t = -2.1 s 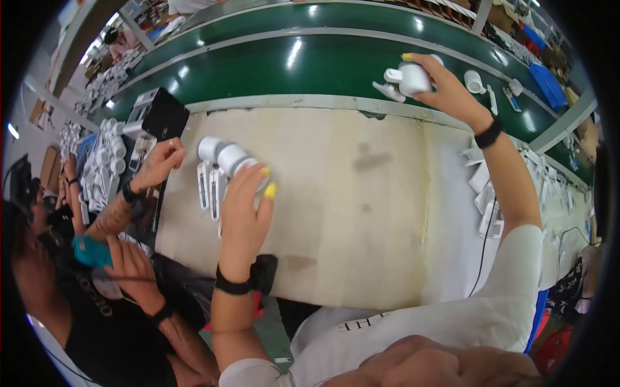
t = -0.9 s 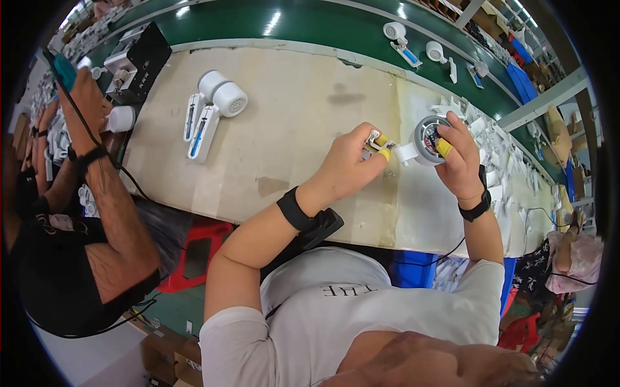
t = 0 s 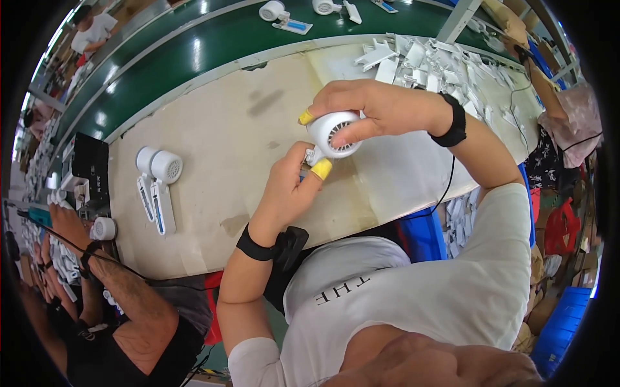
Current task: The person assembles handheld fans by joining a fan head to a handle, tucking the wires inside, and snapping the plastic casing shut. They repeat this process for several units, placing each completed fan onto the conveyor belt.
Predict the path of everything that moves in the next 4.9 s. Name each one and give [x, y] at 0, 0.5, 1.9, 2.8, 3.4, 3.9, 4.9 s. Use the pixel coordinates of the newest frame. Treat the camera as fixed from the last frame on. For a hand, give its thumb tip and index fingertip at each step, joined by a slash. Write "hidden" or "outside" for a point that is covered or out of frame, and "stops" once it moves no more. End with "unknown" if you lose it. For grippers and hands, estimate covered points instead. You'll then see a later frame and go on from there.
white handheld fan: [327, 140] [271, 121] [182, 180] [179, 184] stops
white handheld fan: [281, 16] [281, 16] [281, 16] [238, 80] [298, 144] [299, 165] [338, 125]
white plastic handle cover: hidden [416, 109] [257, 188] [184, 207] stops
left hand: [322, 167]/[319, 159] [273, 133]/[286, 119] [198, 182]/[196, 139] [218, 117]/[235, 112] [261, 123]/[285, 116] [284, 142]/[304, 138] [312, 162]/[308, 152]
right hand: [338, 144]/[310, 117] [435, 121]/[420, 98] [282, 200]/[292, 165] [243, 84]/[252, 83] [326, 160]/[312, 104] [345, 140]/[315, 100] [346, 110]/[342, 113]

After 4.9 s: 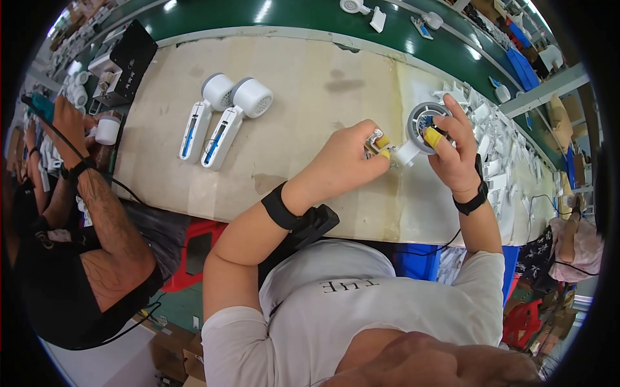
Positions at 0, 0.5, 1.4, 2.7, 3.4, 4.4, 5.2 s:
white handheld fan: [415, 140] [405, 142] [365, 112] [307, 94] [315, 124] [268, 115] [268, 115]
white handheld fan: [361, 9] [361, 9] [361, 9] [361, 9] [361, 9] [371, 89] [396, 148]
white plastic handle cover: hidden hidden [475, 134] [342, 123] hidden [246, 136] [246, 136]
left hand: [381, 159]/[379, 149] [382, 168]/[373, 148] [357, 119]/[366, 106] [322, 101]/[320, 78] [290, 142]/[294, 113] [347, 84]/[360, 85] [377, 120]/[398, 135]
right hand: [427, 132]/[430, 133] [422, 156]/[403, 115] [471, 143]/[486, 126] [367, 138]/[378, 103] [338, 117]/[339, 112] [384, 114]/[384, 83] [436, 146]/[401, 114]

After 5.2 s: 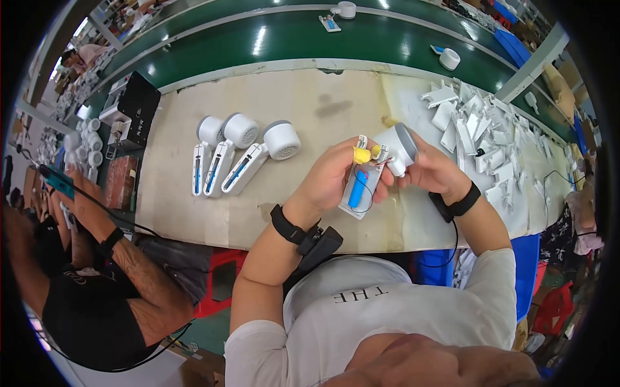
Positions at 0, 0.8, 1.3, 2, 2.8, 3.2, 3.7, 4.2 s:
white handheld fan: [380, 164] [402, 144] [400, 148] [355, 125] [333, 122] [322, 131] [297, 133] [314, 191]
white plastic handle cover: hidden hidden hidden [470, 130] [378, 137] [350, 127] [347, 156] hidden
left hand: [357, 142]/[382, 152] [372, 158]/[375, 148] [384, 183]/[377, 167] [351, 141]/[366, 131] [339, 131]/[344, 118] [344, 137]/[339, 121] [313, 140]/[316, 115] [294, 194]/[297, 178]
right hand: [421, 155]/[389, 128] [418, 148]/[426, 117] [430, 161]/[410, 122] [455, 131]/[462, 116] [376, 160]/[375, 114] [354, 155]/[354, 111] [364, 175]/[364, 161] [365, 166]/[360, 148]

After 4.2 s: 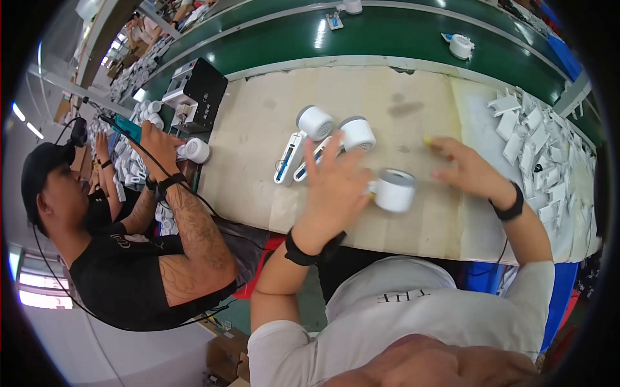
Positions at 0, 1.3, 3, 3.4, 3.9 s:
white handheld fan: [383, 190] [279, 124] stops
white handheld fan: [344, 12] [334, 50] [449, 149] [449, 154] [427, 141]
left hand: [363, 191]/[368, 175] [329, 97]/[346, 97] [428, 164]/[421, 153] [431, 180]/[424, 164] [421, 161]/[429, 154]
right hand: [433, 170]/[429, 152] [359, 62]/[365, 65] [469, 149]/[469, 124] [463, 169]/[442, 128] [503, 145]/[511, 130]

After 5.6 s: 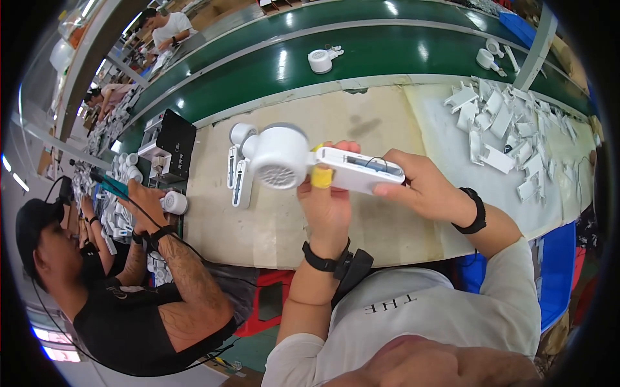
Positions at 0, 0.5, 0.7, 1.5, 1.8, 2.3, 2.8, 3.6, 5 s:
white handheld fan: [310, 161] [292, 151] [274, 162] [268, 168] stops
white handheld fan: [323, 60] [323, 60] [306, 59] [405, 159] [421, 160] [423, 164] [423, 169] [372, 142] [343, 152]
white plastic handle cover: [356, 178] [322, 183] [304, 186] [261, 193] stops
white plastic handle cover: hidden hidden hidden hidden hidden hidden hidden [507, 140] [387, 157]
left hand: [323, 166]/[325, 145] [294, 172]/[284, 155] [275, 177]/[260, 162] [349, 134]/[391, 145] [387, 147]/[406, 151] [397, 173]/[404, 164] [408, 191]/[403, 174] [367, 152]/[379, 142] [349, 152]/[349, 138]
right hand: [380, 191]/[382, 173] [355, 131]/[350, 121] [311, 74]/[304, 54] [461, 160]/[410, 101] [465, 131]/[435, 113] [437, 160]/[443, 128] [452, 180]/[432, 138] [497, 163]/[493, 133] [388, 165]/[378, 130]

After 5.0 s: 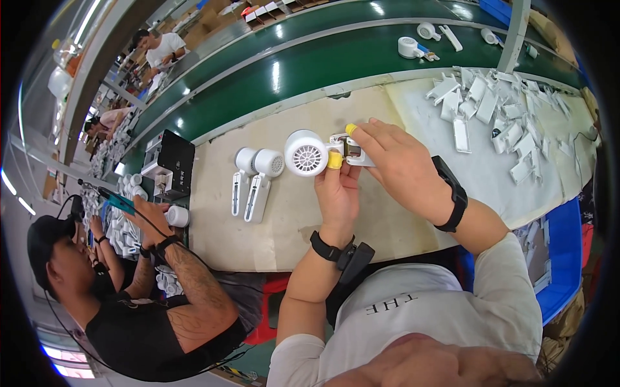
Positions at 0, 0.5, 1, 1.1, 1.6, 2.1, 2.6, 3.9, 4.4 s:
white handheld fan: [325, 153] [319, 158] [329, 157] [325, 156] [321, 159] [306, 174] [322, 150] [277, 183] [277, 183]
white handheld fan: [414, 49] [414, 49] [414, 49] [414, 49] [414, 49] [414, 49] [414, 49] [366, 133] [407, 160]
white plastic handle cover: [360, 152] [363, 170] [369, 155] [371, 148] [352, 161] [350, 178] [330, 183] [271, 205] [271, 205]
left hand: [334, 154]/[334, 140] [332, 158]/[328, 138] [346, 163]/[333, 142] [343, 159]/[333, 139] [341, 161]/[337, 142] [324, 171]/[311, 150] [324, 168]/[319, 157] [369, 166]/[352, 131] [377, 162]/[387, 147]
right hand: [373, 161]/[357, 130] [369, 174]/[350, 148] [372, 173]/[355, 134] [374, 168]/[360, 127] [361, 166]/[343, 134] [368, 182]/[370, 172] [367, 181]/[372, 172] [399, 103]/[377, 99] [426, 154]/[432, 130]

